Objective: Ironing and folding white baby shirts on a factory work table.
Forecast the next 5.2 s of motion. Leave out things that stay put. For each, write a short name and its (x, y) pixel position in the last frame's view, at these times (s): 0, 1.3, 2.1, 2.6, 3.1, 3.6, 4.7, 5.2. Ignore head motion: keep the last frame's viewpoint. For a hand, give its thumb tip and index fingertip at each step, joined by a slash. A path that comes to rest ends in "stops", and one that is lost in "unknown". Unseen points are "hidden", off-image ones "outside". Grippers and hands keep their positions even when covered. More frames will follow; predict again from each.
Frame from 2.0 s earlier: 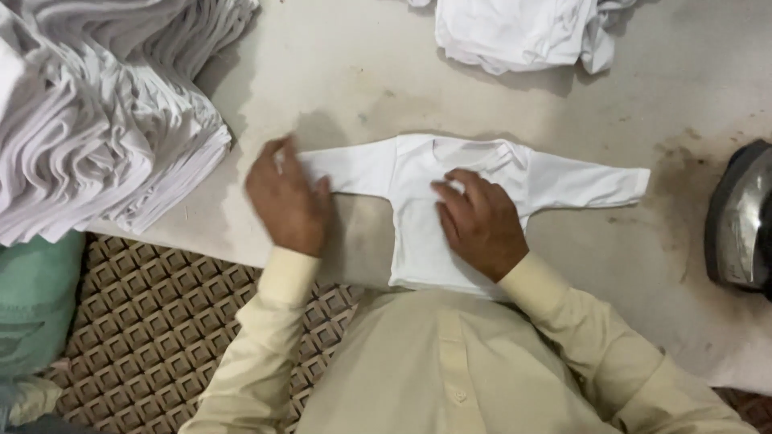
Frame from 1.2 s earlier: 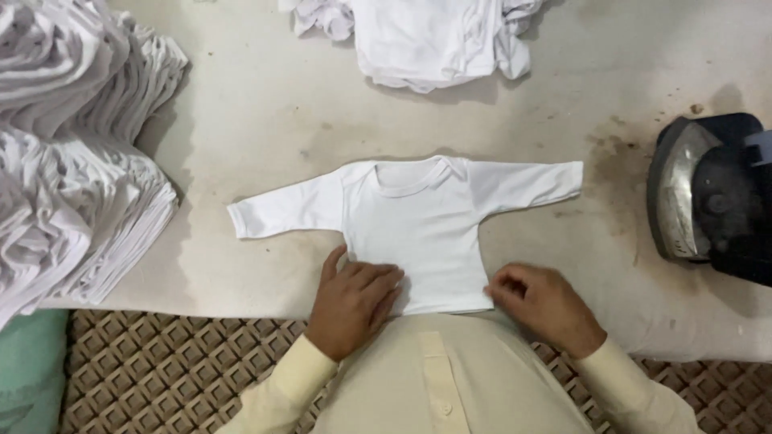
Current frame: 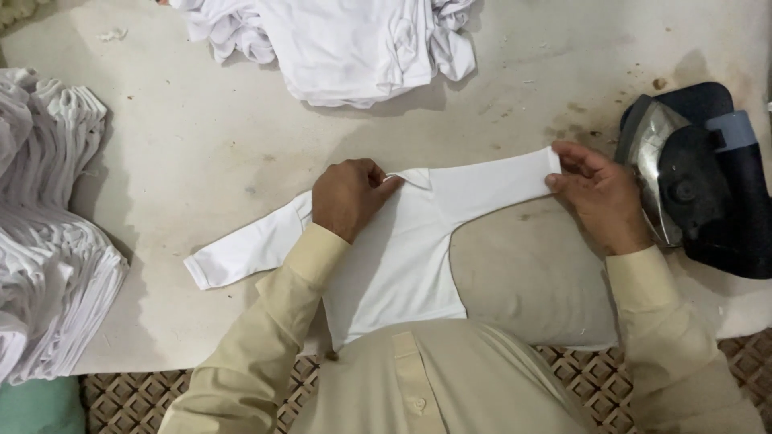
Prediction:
white long-sleeved baby shirt: (392, 247) (381, 248) (373, 252) (348, 261) (347, 268) (352, 271) (355, 294) (368, 293)
black and silver steam iron: (690, 181) (690, 181) (512, 209) (392, 192) (345, 213) (279, 237) (297, 287) (296, 284)
left hand: (396, 182)/(381, 186) (459, 226)/(427, 169) (433, 223)/(400, 166) (197, 271)/(202, 277) (187, 282)/(182, 255) (191, 283)/(182, 261) (280, 328)/(289, 320) (327, 349)/(329, 338)
right hand: (549, 178)/(555, 147) (482, 201)/(508, 157) (512, 213)/(513, 178) (372, 173)/(389, 151) (346, 236)/(350, 200) (274, 264)/(289, 233) (277, 246)/(306, 222) (262, 244)/(294, 214)

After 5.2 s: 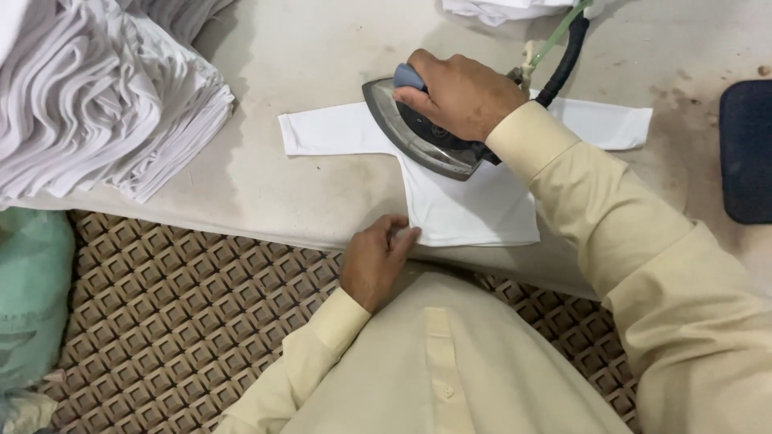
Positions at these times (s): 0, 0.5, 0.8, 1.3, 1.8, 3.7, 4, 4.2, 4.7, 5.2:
white long-sleeved baby shirt: (468, 181) (469, 175) (475, 158) (470, 159) (470, 159) outside outside outside outside hidden
white long-sleeved baby shirt: (501, 7) (501, 7) (501, 7) (501, 7) (501, 7) (501, 7) (501, 7) (501, 7) outside (496, 122)
black and silver steam iron: (434, 127) (442, 146) (492, 231) (520, 136) (561, 226) hidden outside stops
left hand: (410, 230)/(407, 228) (420, 234)/(401, 254) (413, 208)/(414, 204) (493, 216)/(477, 164) (492, 223)/(484, 163) outside outside (199, 255)/(163, 227) (384, 210)/(391, 201) (445, 179)/(452, 168)
right hand: (399, 94)/(428, 82) (410, 134)/(428, 119) (475, 246)/(476, 214) (538, 77)/(569, 67) (602, 188)/(601, 179) outside (301, 83)/(273, 42) (423, 117)/(421, 104) outside (480, 206)/(487, 196)

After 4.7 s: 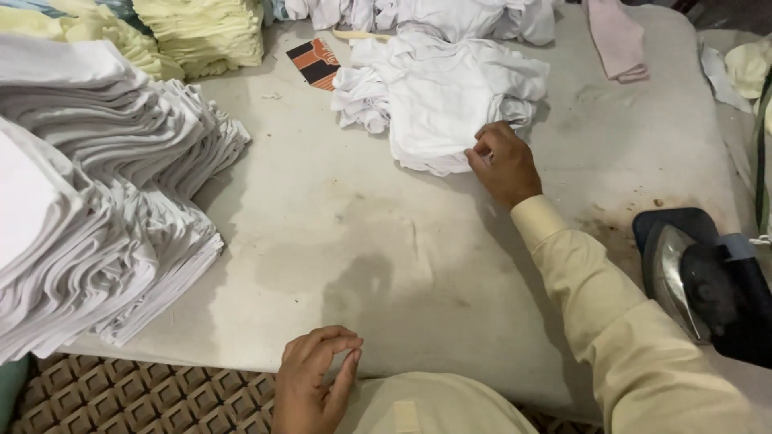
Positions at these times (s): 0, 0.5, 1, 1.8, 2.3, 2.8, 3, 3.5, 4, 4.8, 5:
white long-sleeved baby shirt: (446, 106) (449, 266) (452, 298) (436, 320) (468, 363) (465, 214) (452, 289) (449, 291) (441, 294) (438, 294) (438, 286)
left hand: (354, 352)/(360, 342) (410, 314)/(416, 303) (449, 367)/(441, 378) (364, 361)/(366, 345) (368, 342)/(389, 335) (388, 315)/(396, 297) (397, 378)/(397, 355) (365, 208)/(354, 207) (305, 272)/(299, 274) (283, 288)/(255, 271) (346, 273)/(325, 242)
right hand: (470, 154)/(481, 157) (440, 344)/(445, 335) (498, 372)/(481, 354) (515, 366)/(505, 342) (571, 347)/(543, 348) (535, 307)/(525, 281) (512, 383)/(501, 356) (534, 216)/(533, 193) (413, 247)/(404, 232) (416, 255)/(406, 244) (402, 343)/(407, 331)

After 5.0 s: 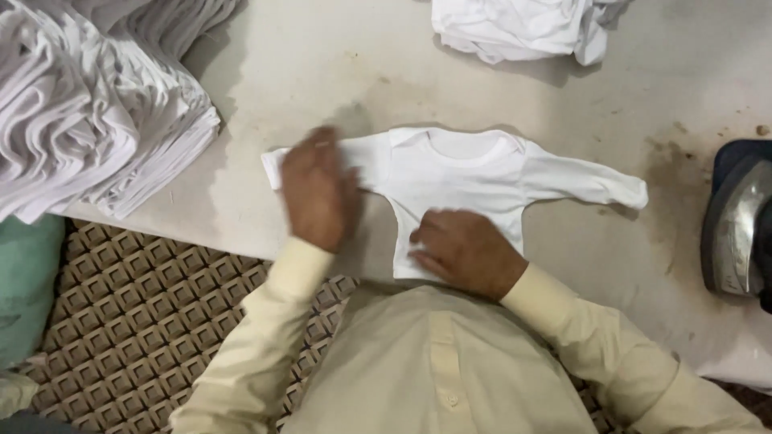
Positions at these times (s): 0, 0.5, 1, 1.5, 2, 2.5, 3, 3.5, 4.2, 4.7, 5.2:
white long-sleeved baby shirt: (458, 199) (456, 208) (466, 212) (471, 199) (467, 196) (463, 197) (463, 197) (463, 197) (449, 207) (439, 206) (452, 204)
black and silver steam iron: (739, 229) (739, 229) (739, 229) (739, 229) (739, 229) (739, 229) outside (615, 201) (477, 167) (384, 163) (364, 185)
left hand: (355, 171)/(334, 131) (450, 267)/(446, 207) (486, 161)/(503, 139) (496, 130)/(495, 143) (490, 131)/(481, 132) (545, 186)/(532, 135) (541, 190)/(530, 129) (538, 193)/(527, 131) (292, 182)/(283, 162) (266, 185)/(260, 160) (213, 177)/(205, 167)
right hand: (409, 255)/(416, 243) (446, 285)/(441, 265) (656, 184)/(692, 160) (635, 181)/(646, 153) (642, 183)/(640, 165) (547, 188)/(559, 151) outside (627, 178)/(633, 161) (455, 161)/(465, 139) (335, 177)/(353, 154) (314, 182)/(334, 163)

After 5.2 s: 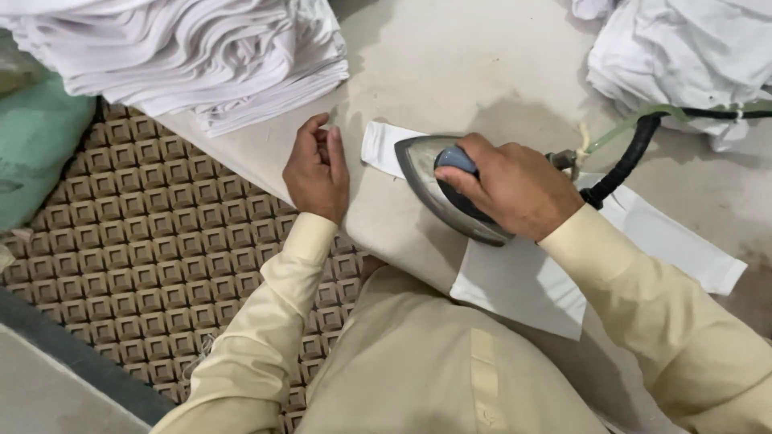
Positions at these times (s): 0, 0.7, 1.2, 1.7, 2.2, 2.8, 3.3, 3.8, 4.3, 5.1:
white long-sleeved baby shirt: (537, 247) (537, 247) (537, 247) (537, 247) (537, 247) (493, 217) outside outside stops
white long-sleeved baby shirt: (682, 60) (682, 60) (682, 60) (682, 60) (682, 60) (682, 60) (682, 60) (682, 60) (732, 23) (541, 267)
black and silver steam iron: (464, 189) (519, 258) (520, 276) (616, 346) outside hidden hidden hidden outside outside
left hand: (330, 131)/(324, 118) (343, 134)/(326, 118) (347, 133)/(331, 118) (546, 287)/(543, 223) (537, 282)/(543, 221) (381, 138)/(383, 140) outside outside (372, 201)/(377, 196) (482, 248)/(485, 246)
right hand: (445, 174)/(463, 161) (523, 240)/(551, 235) (497, 272)/(510, 247) (638, 322)/(638, 327) outside (614, 226)/(622, 210) outside outside (746, 92)/(766, 67) (576, 329)/(582, 320)

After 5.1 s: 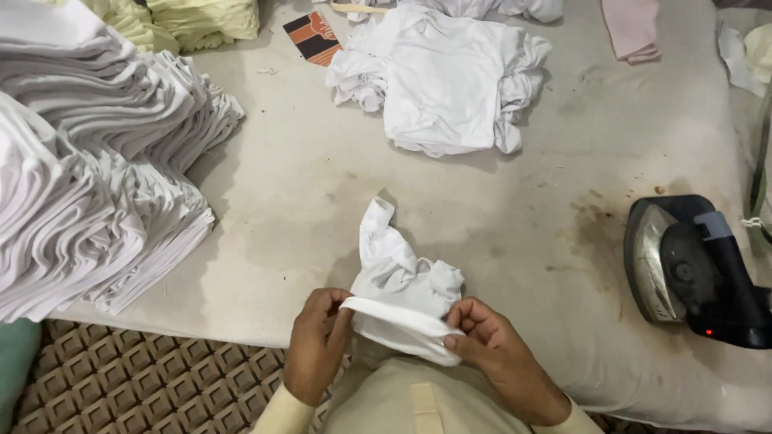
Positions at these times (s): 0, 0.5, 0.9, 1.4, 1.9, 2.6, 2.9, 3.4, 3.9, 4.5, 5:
white long-sleeved baby shirt: (404, 295) (375, 361) (359, 349) (391, 191) (437, 207) (428, 263) (429, 268) (425, 261) (421, 263) (429, 260) (433, 264)
left hand: (352, 302)/(359, 299) (333, 374)/(347, 348) (265, 367)/(274, 333) (251, 334)/(262, 302) (302, 236)/(320, 214) (325, 206)/(330, 177) (288, 228)/(281, 242) (302, 235)/(299, 239) (296, 243)/(272, 229) (419, 239)/(392, 201) (419, 307)/(415, 288)
right hand: (441, 334)/(446, 324) (420, 380)/(429, 365) (458, 376)/(451, 356) (558, 323)/(543, 300) (569, 247)/(545, 230) (511, 196)/(512, 164) (564, 227)/(575, 211) (390, 215)/(386, 200) (396, 226)/(385, 212) (376, 330)/(378, 326) (516, 308)/(526, 289)

